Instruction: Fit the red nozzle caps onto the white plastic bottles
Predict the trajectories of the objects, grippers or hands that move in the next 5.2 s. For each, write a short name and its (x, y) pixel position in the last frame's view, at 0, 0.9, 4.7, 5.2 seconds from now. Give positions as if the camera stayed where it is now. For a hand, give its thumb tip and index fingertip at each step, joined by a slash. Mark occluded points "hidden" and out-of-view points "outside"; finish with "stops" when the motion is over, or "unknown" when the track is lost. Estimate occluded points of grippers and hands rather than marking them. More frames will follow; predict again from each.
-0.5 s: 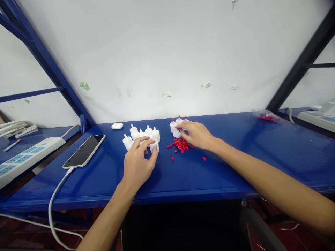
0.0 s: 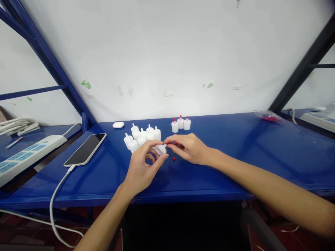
white plastic nozzle lid: (161, 149) (156, 168) (155, 159) (155, 159)
left hand: (166, 154)/(163, 145) (169, 158)/(158, 170) unknown
right hand: (170, 147)/(164, 144) (175, 137)/(176, 138) (173, 130)/(167, 129) (174, 125)/(168, 124)

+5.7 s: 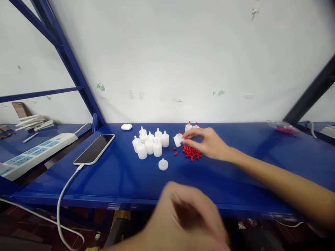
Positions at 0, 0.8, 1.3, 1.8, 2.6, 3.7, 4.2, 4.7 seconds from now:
white plastic nozzle lid: (177, 141) (175, 159) (170, 176) (173, 175) (169, 175) (164, 162) (165, 163) (163, 160)
left hand: (201, 206)/(196, 238) (155, 180)/(151, 183) (155, 162)/(153, 177) (178, 180)/(175, 175) (179, 183)/(169, 182) (164, 169)/(168, 158) (163, 168)/(169, 165) (161, 165)/(164, 160)
right hand: (184, 140)/(182, 139) (186, 160)/(182, 162) (178, 174)/(171, 171) (178, 168)/(175, 169) (175, 165)/(176, 164) (188, 148)/(190, 151) (186, 134)/(181, 130) (181, 135)/(179, 137)

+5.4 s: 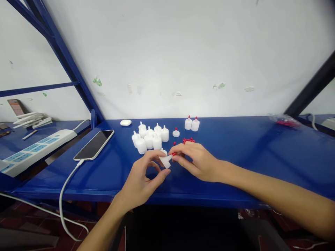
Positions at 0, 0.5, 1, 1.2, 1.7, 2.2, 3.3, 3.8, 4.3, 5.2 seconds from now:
white plastic nozzle lid: (166, 161) (166, 178) (152, 162) (159, 144) (160, 148) (161, 150) stops
white plastic nozzle lid: (176, 133) (176, 133) (176, 133) (176, 133) (176, 133) (177, 130) (171, 170) (173, 170) (162, 144) (163, 146)
left hand: (167, 172)/(164, 159) (176, 187)/(169, 181) (155, 166)/(158, 164) (163, 161)/(162, 140) (166, 165)/(168, 149) (160, 169)/(166, 169) (170, 175)/(173, 168) (174, 178)/(176, 173) (162, 163)/(163, 143) (164, 164)/(164, 154)
right hand: (174, 158)/(169, 156) (171, 170)/(173, 168) (187, 133)/(189, 137) (180, 146)/(187, 147) (181, 135)/(178, 132) (178, 130)/(175, 132) (173, 163)/(172, 162) (170, 167)/(171, 163) (185, 139)/(192, 146) (191, 132)/(195, 136)

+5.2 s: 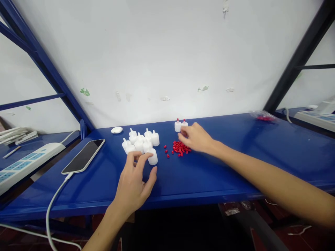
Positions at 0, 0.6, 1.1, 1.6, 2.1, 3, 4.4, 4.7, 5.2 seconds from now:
white plastic nozzle lid: (153, 161) (149, 153) stops
white plastic nozzle lid: (153, 158) (149, 150) stops
white plastic nozzle lid: (152, 155) (148, 147) stops
white plastic nozzle lid: (151, 151) (148, 144) stops
white plastic nozzle lid: (185, 124) (185, 126) (170, 145) (161, 158) (155, 165) (159, 170) (153, 170) (163, 157) (163, 157)
white plastic nozzle lid: (185, 129) (185, 130) (168, 149) (164, 173) stops
white plastic nozzle lid: (184, 132) (184, 133) (167, 154) (164, 177) stops
small red nozzle cap: (184, 120) (185, 122) (170, 142) (168, 152) (165, 164) hidden hidden hidden hidden
left hand: (154, 168)/(154, 159) (161, 173)/(164, 163) (153, 168)/(157, 170) (147, 164)/(150, 175) (156, 172)/(158, 153) (158, 176)/(160, 166) (150, 163)/(154, 160) (155, 167)/(158, 157) (159, 172)/(165, 162)
right hand: (180, 134)/(184, 138) (186, 132)/(183, 122) (171, 154)/(168, 142) (162, 167)/(163, 152) (161, 169)/(159, 167) (163, 158)/(164, 160) (180, 146)/(179, 148) (179, 141)/(179, 144) (167, 172)/(165, 171)

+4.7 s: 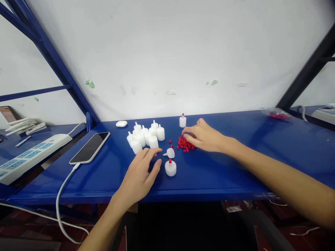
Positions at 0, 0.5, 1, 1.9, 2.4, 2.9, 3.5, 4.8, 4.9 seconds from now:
white plastic nozzle lid: (170, 153) (170, 153) (170, 153) (167, 151) (157, 156) stops
white plastic nozzle lid: (171, 167) (170, 167) (175, 160) (177, 146) (176, 143) (174, 145) (172, 136) (157, 161) (157, 165)
small red nozzle cap: (170, 161) hidden hidden hidden hidden hidden hidden (164, 156) hidden
left hand: (160, 161)/(163, 151) (164, 167)/(170, 156) (163, 168)/(172, 156) (162, 163)/(167, 159) (160, 160)/(162, 149) (153, 157)/(157, 163) (157, 158)/(154, 173) (162, 166)/(160, 158) (164, 168)/(161, 162)
right hand: (185, 136)/(184, 139) (172, 166)/(170, 166) (179, 155)/(173, 158) (181, 142)/(176, 145) (180, 139)/(175, 140) (176, 143)/(173, 143) (177, 134)/(171, 135) (166, 157)/(162, 156) (166, 157)/(163, 157)

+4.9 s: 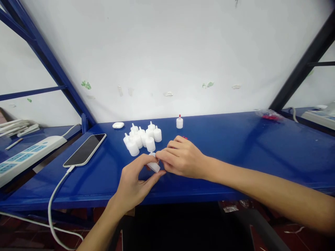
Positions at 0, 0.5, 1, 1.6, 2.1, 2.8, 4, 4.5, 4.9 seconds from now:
white plastic nozzle lid: (154, 167) (156, 174) (134, 185) (151, 153) (153, 153) (154, 150) stops
white plastic nozzle lid: (173, 166) (173, 166) (173, 166) (173, 166) (173, 166) (170, 164) (162, 175) (151, 159) (150, 142)
left hand: (160, 169)/(158, 164) (163, 179)/(159, 175) (150, 176)/(139, 181) (152, 156)/(157, 150) (152, 155)/(157, 153) (155, 160)/(156, 149) (169, 179)/(162, 176) (158, 164)/(154, 161) (154, 149)/(150, 137)
right hand: (163, 158)/(160, 158) (158, 165)/(158, 162) (178, 131)/(176, 132) (175, 138)/(185, 141) (180, 137)/(186, 139) (170, 162)/(170, 162) (163, 173)/(168, 166) (180, 137)/(180, 138) (180, 141)/(188, 143)

